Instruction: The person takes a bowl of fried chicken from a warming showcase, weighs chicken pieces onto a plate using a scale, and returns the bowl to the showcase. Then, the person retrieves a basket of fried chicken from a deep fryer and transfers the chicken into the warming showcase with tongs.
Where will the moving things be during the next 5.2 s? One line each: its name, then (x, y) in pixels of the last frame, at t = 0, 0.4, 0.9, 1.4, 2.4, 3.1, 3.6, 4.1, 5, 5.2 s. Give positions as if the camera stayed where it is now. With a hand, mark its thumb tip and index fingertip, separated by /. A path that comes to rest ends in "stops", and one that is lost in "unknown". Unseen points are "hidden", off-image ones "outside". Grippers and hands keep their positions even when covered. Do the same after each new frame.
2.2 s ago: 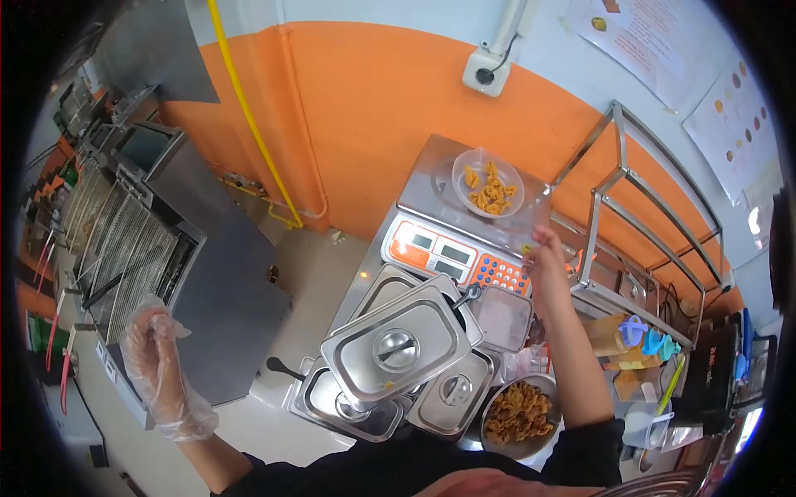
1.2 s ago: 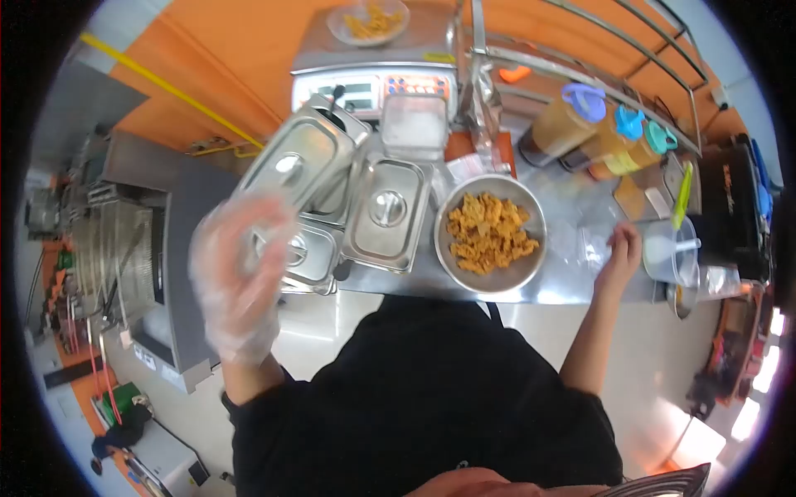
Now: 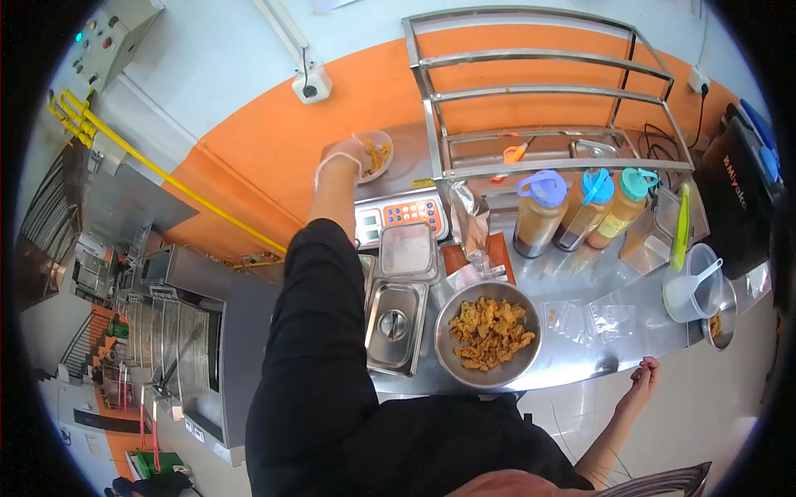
small fried chicken bit: hidden hidden hidden hidden hidden (482, 363) (398, 198) hidden hidden hidden
left hand: (362, 149)/(360, 145) (364, 153)/(355, 149) (346, 146)/(341, 141) (362, 155)/(353, 142) (418, 201)/(414, 202) (476, 361)/(471, 351) (404, 214)/(393, 197) (230, 168)/(243, 132) (166, 290)/(159, 272) (159, 316)/(151, 302)
right hand: (645, 363)/(645, 358) (640, 360)/(639, 354) (639, 328)/(637, 324) (607, 330)/(606, 324) (605, 326)/(603, 321) (605, 331)/(603, 324) (603, 328)/(601, 322) (591, 332)/(590, 326) (597, 329)/(596, 324) (597, 325)/(597, 320)

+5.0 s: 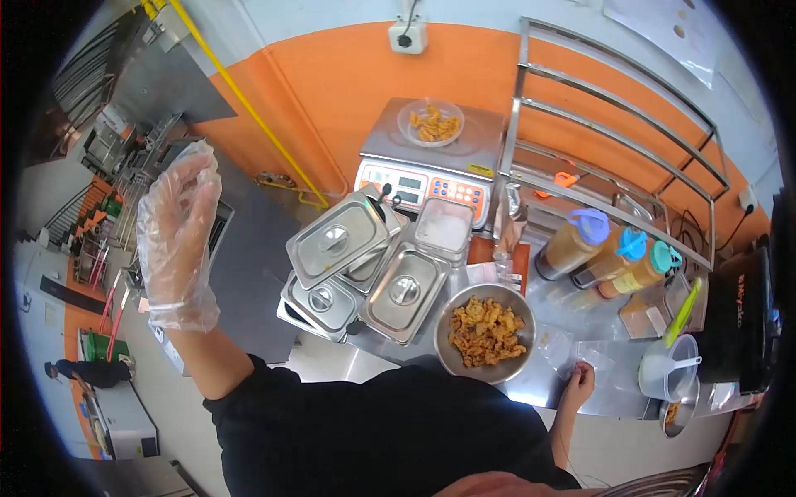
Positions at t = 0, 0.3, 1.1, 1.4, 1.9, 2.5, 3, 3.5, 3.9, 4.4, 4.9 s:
clear plastic plate: (432, 123) (432, 123) (424, 131) (423, 137) (437, 131) (606, 250) (626, 355) (625, 442) (573, 491) (564, 480) (560, 472)
steel bowl of fried chicken: (485, 333) (485, 333) (485, 333) (485, 333) (485, 333) (482, 335) (464, 368) (445, 399) (433, 409) (524, 407) (529, 376)
left hand: (212, 178)/(208, 156) (182, 204)/(177, 187) (141, 303)/(134, 293) (128, 387)/(118, 377) (206, 475)/(196, 467) (448, 390)/(437, 370) unknown
right hand: (576, 367)/(577, 362) (581, 362)/(582, 359) (446, 133)/(445, 134) (428, 129)/(429, 129) (459, 131)/(455, 128) (650, 281)/(637, 265) unknown

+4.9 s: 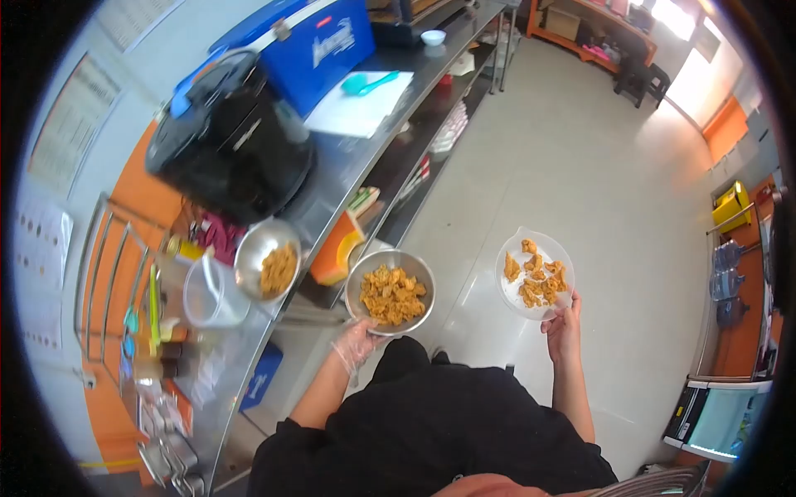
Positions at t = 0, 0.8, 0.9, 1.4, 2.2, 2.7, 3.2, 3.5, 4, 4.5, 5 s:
clear plastic plate: (536, 275) (545, 246) (555, 219) (535, 106) (502, 50) (505, 41) (509, 4) outside outside outside hidden
steel bowl of fried chicken: (391, 292) (382, 109) (369, 67) (381, 33) outside outside outside outside outside outside hidden
left hand: (375, 318)/(382, 311) (341, 91)/(346, 46) (330, 51)/(326, 20) (353, 5)/outside outside outside outside outside outside (415, 111)/(379, 102) (401, 331)/(373, 354)
right hand: (561, 301)/(565, 281) (579, 243)/(573, 233) (590, 211)/(584, 203) (558, 80)/(549, 77) (514, 16)/(506, 19) (519, 9)/(512, 12) outside outside outside (420, 36)/(409, 27) (313, 19)/(317, 6)

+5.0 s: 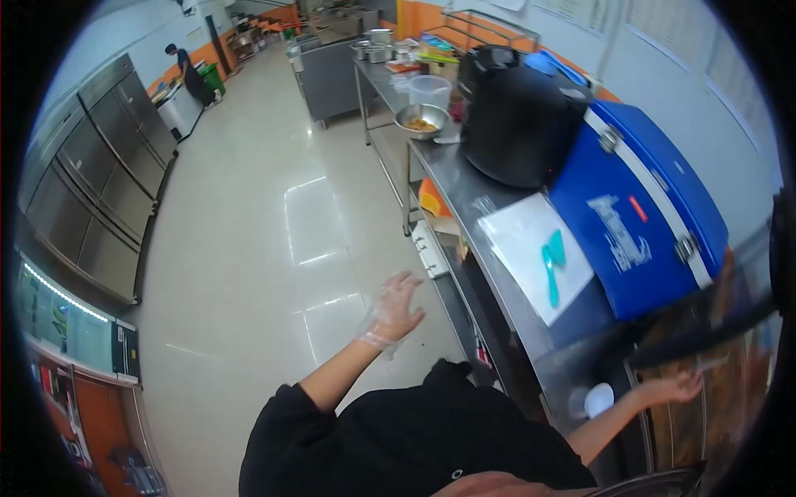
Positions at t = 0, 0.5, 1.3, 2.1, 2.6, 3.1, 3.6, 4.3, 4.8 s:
long black tongs: hidden hidden hidden hidden (314, 22) (312, 20) (307, 12) (263, 22) (253, 41)
left hand: (419, 306)/(418, 278) (301, 252)/(298, 254) (256, 115)/(256, 119) (229, 128)/(228, 134) (247, 73)/(248, 76) (271, 43)/(276, 46) (291, 16)/(293, 17) (292, 10)/(292, 9) (289, 9)/(288, 8)
right hand: (689, 368)/(700, 376) (481, 123)/(493, 110) (326, 42)/(324, 37) (289, 21)/(290, 18) (313, 20)/(317, 22) (311, 15)/(314, 19) (301, 10)/(303, 10) (258, 30)/(259, 30) (250, 46)/(250, 48)

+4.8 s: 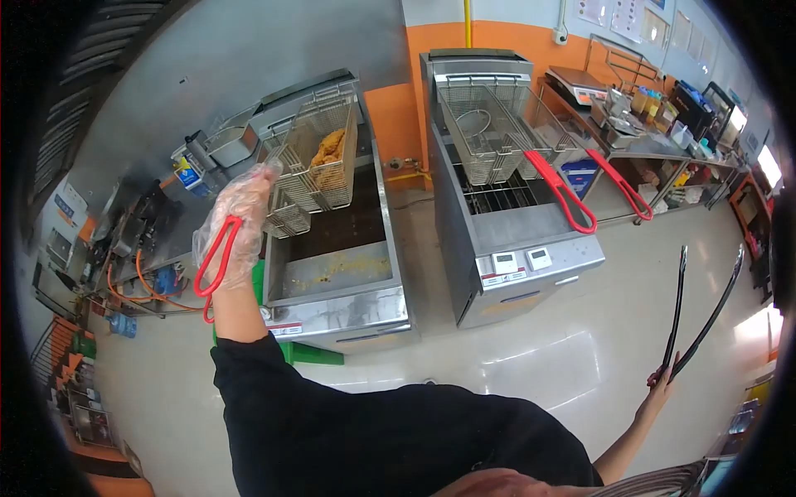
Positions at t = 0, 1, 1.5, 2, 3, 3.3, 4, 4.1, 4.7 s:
long black tongs: (696, 317) (666, 389) (649, 423) (669, 428) (738, 313) (735, 316) (741, 171) (737, 160) (730, 137)
red-handled wire fry basket: (318, 152) (535, 369) (612, 362) (653, 342) (702, 239) (709, 227) (718, 195) (718, 194) (729, 190)
left hand: (244, 176)/(253, 163) outside (656, 408)/(660, 407) (688, 340)/(690, 340) (733, 228)/(734, 227) (736, 213)/(736, 211) (738, 184)/(738, 184) stops
right hand: (670, 363)/(678, 351) (656, 413)/(656, 405) (637, 440)/(635, 431) (663, 435)/(656, 441) (736, 317)/(733, 319) (734, 320)/(732, 324) (745, 175)/(745, 170) (742, 162)/(742, 158) (730, 132)/(730, 130)

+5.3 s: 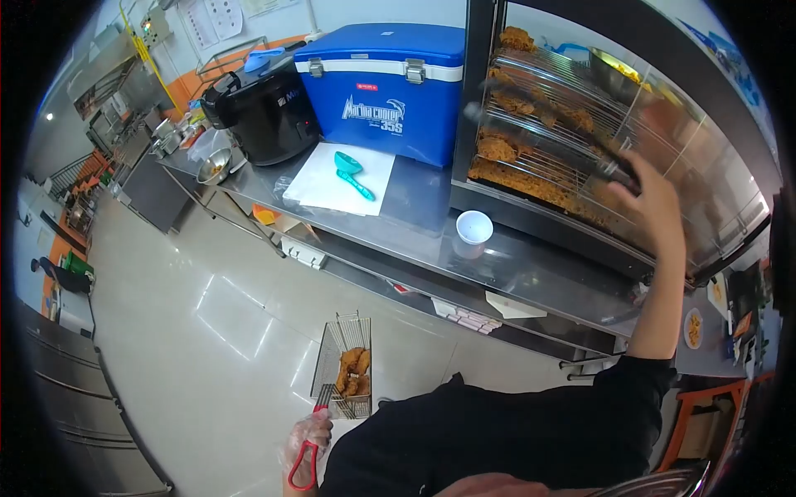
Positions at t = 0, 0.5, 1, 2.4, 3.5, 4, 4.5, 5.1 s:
long black tongs: (553, 143) (577, 80) (551, 52) (354, 346) (360, 339) (531, 266) (602, 63) hidden
red-handled wire fry basket: (345, 367) (327, 386) (318, 402) (308, 355) (308, 361) (319, 363) (336, 345) (301, 341)
large fried chicken piece: hidden hidden hidden (305, 362) (310, 358) (344, 289) (522, 39) hidden
fried chicken piece: (516, 40) (516, 40) (514, 34) hidden hidden (528, 69) hidden hidden
left hand: (321, 414)/(324, 411) (315, 425)/(319, 420) (313, 426)/(317, 422) (281, 412)/(297, 410) (284, 413)/(298, 412) (291, 400)/(303, 404) (304, 383)/(316, 384) (277, 392)/(288, 392)
right hand: (605, 191)/(618, 151) (614, 108)/(628, 90) (577, 71)/(594, 69) (380, 338)/(358, 320) (395, 339)/(379, 326) (598, 308)/(594, 270) (644, 103)/(643, 68) (607, 124)/(637, 85)

